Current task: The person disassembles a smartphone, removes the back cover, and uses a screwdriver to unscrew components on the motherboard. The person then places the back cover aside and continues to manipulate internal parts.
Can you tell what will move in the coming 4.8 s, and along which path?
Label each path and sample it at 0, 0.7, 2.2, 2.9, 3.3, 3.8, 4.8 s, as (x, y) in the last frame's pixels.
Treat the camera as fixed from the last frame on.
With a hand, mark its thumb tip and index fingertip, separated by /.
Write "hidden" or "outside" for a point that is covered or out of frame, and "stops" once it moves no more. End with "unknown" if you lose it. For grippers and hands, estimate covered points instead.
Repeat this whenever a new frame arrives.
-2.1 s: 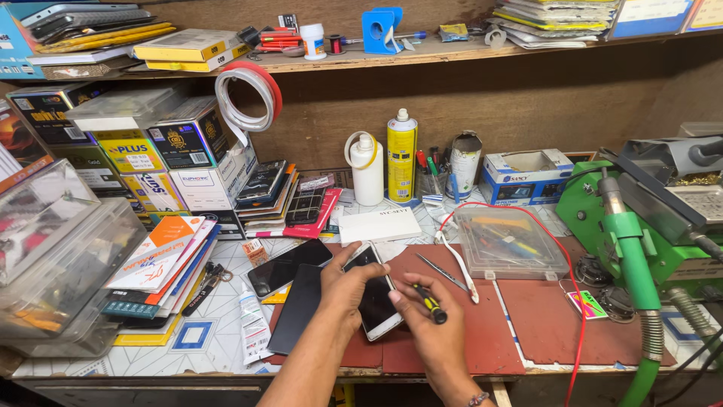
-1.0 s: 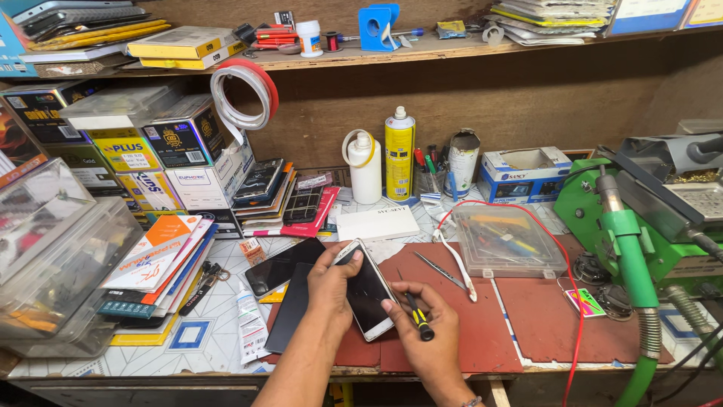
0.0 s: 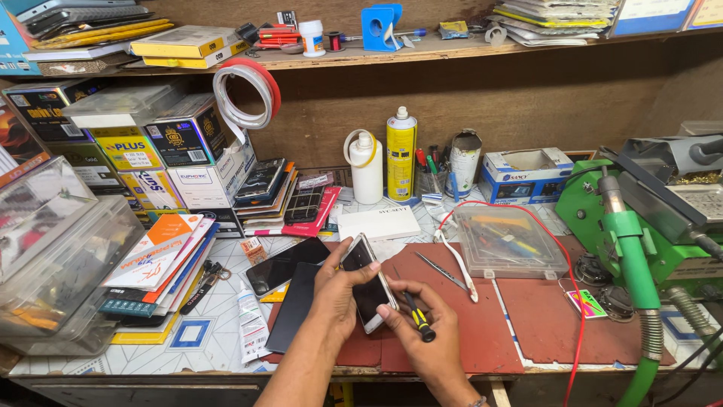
white smartphone: (367, 284) (376, 285) (385, 269) (390, 303) (392, 305) (393, 316) (392, 292)
metallic phone back cover: hidden hidden (384, 272) (390, 301) (392, 303) (393, 296) (393, 261)
yellow and black screwdriver: (419, 320) (437, 306) (424, 304) (430, 312) (425, 304) (436, 300) (453, 271)
left hand: (376, 268)/(355, 239) (371, 273)/(348, 250) (375, 277)/(356, 251) (377, 327)/(374, 274) (383, 331)/(378, 272) (389, 327)/(370, 259) (357, 282)/(347, 257)
right hand: (384, 309)/(392, 287) (404, 290)/(409, 278) (414, 288)/(410, 266) (405, 327)/(403, 290) (392, 330)/(393, 276) (396, 310)/(405, 280) (425, 261)/(443, 253)

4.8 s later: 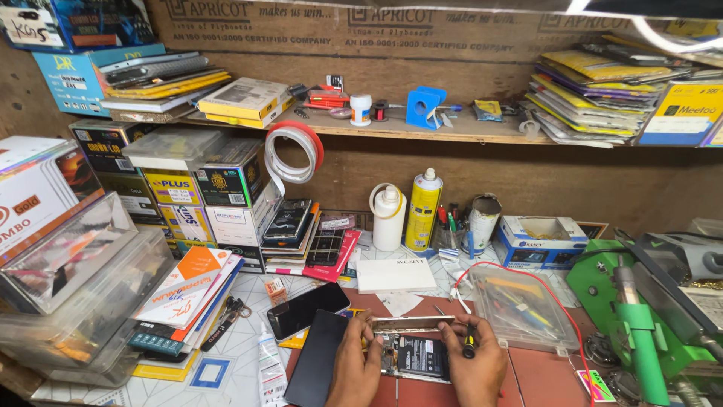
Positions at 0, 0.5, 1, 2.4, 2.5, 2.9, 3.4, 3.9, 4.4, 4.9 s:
white smartphone: (409, 355) (406, 366) (407, 381) (416, 380) (416, 380) (418, 384) (419, 383) (416, 384) (414, 383) (411, 383)
yellow and black screwdriver: (469, 341) (430, 376) (439, 387) stops
left hand: (377, 341)/(369, 315) (368, 336)/(380, 324) (368, 331)/(377, 322) (409, 363)/(405, 349) (409, 363)/(405, 349) (402, 368)/(405, 349) (400, 367)/(404, 348) (396, 372)/(405, 341) (395, 380)/(404, 342) (388, 371)/(400, 344)
right hand: (443, 327)/(460, 322) (399, 387)/(415, 343) outside/(419, 358) (411, 402)/(420, 354) (411, 402)/(422, 354) outside/(420, 358) stops

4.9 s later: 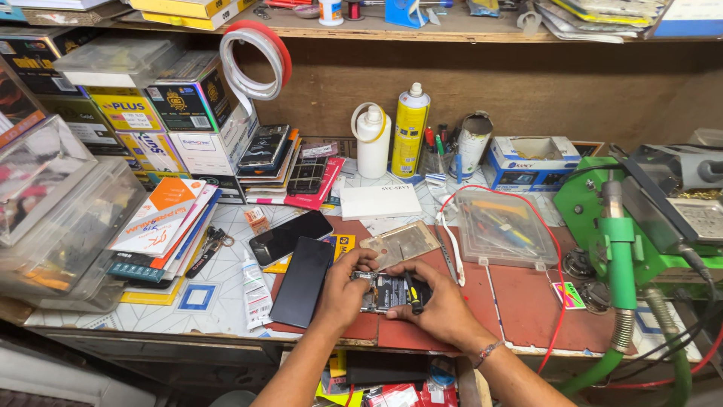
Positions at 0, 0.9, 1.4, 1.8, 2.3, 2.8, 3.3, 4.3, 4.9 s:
left hand: (365, 283)/(376, 258) (368, 277)/(382, 255) (369, 279)/(391, 258) (369, 280)/(386, 252) (373, 288)/(387, 258) (368, 294)/(369, 284) stops

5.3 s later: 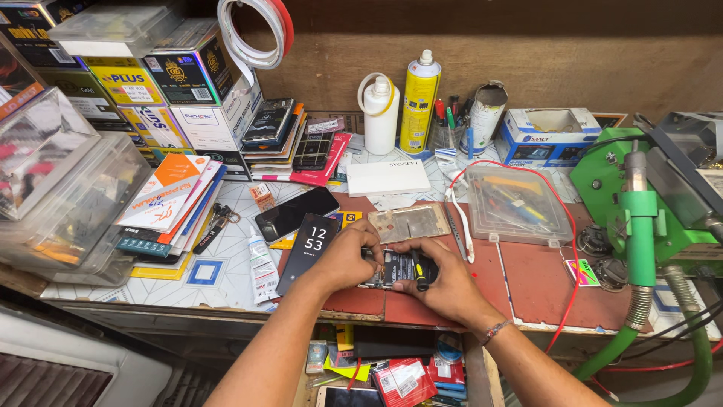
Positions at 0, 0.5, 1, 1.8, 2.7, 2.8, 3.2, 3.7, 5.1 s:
yellow and black screwdriver: (419, 271) (424, 273) (458, 254) (431, 268) (431, 266) (431, 267) (440, 245) (426, 228) (435, 232)
left hand: (374, 267)/(377, 262) (376, 270)/(377, 263) (390, 292)/(394, 253) (391, 290)/(395, 251) (393, 289)/(395, 252) (392, 292)/(396, 252) (388, 302)/(395, 247) (379, 293)/(388, 251) (375, 281)/(369, 268)
right hand: (394, 289)/(397, 250) (398, 277)/(402, 252) (439, 242)/(439, 237) (402, 280)/(407, 247) (402, 289)/(407, 249) (402, 288)/(407, 248) (427, 242)/(421, 229) (406, 243)/(409, 231) (415, 246)/(440, 210)

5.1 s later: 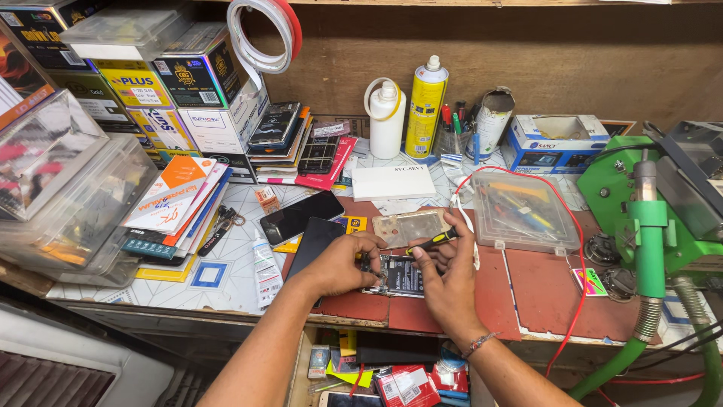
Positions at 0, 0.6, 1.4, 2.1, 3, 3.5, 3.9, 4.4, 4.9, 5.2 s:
yellow and black screwdriver: (438, 239) (435, 235) (424, 232) (411, 245) (415, 251) (412, 253) hidden hidden hidden (384, 261)
left hand: (378, 286)/(372, 274) (377, 279)/(378, 259) (378, 282)/(378, 247) (366, 268)/(381, 249) (377, 279)/(384, 255) (374, 278)/(384, 260) (378, 272)/(385, 249) (377, 272)/(385, 250) (380, 273)/(384, 257) (378, 274)/(382, 256)
right hand: (418, 252)/(444, 216) (416, 249)/(442, 212) (409, 244)/(429, 208) (395, 255)/(419, 219) (402, 258)/(417, 223) (400, 262)/(413, 226) (375, 277)/(366, 239) (380, 282)/(371, 245) (384, 277)/(376, 238) (380, 273)/(372, 234)

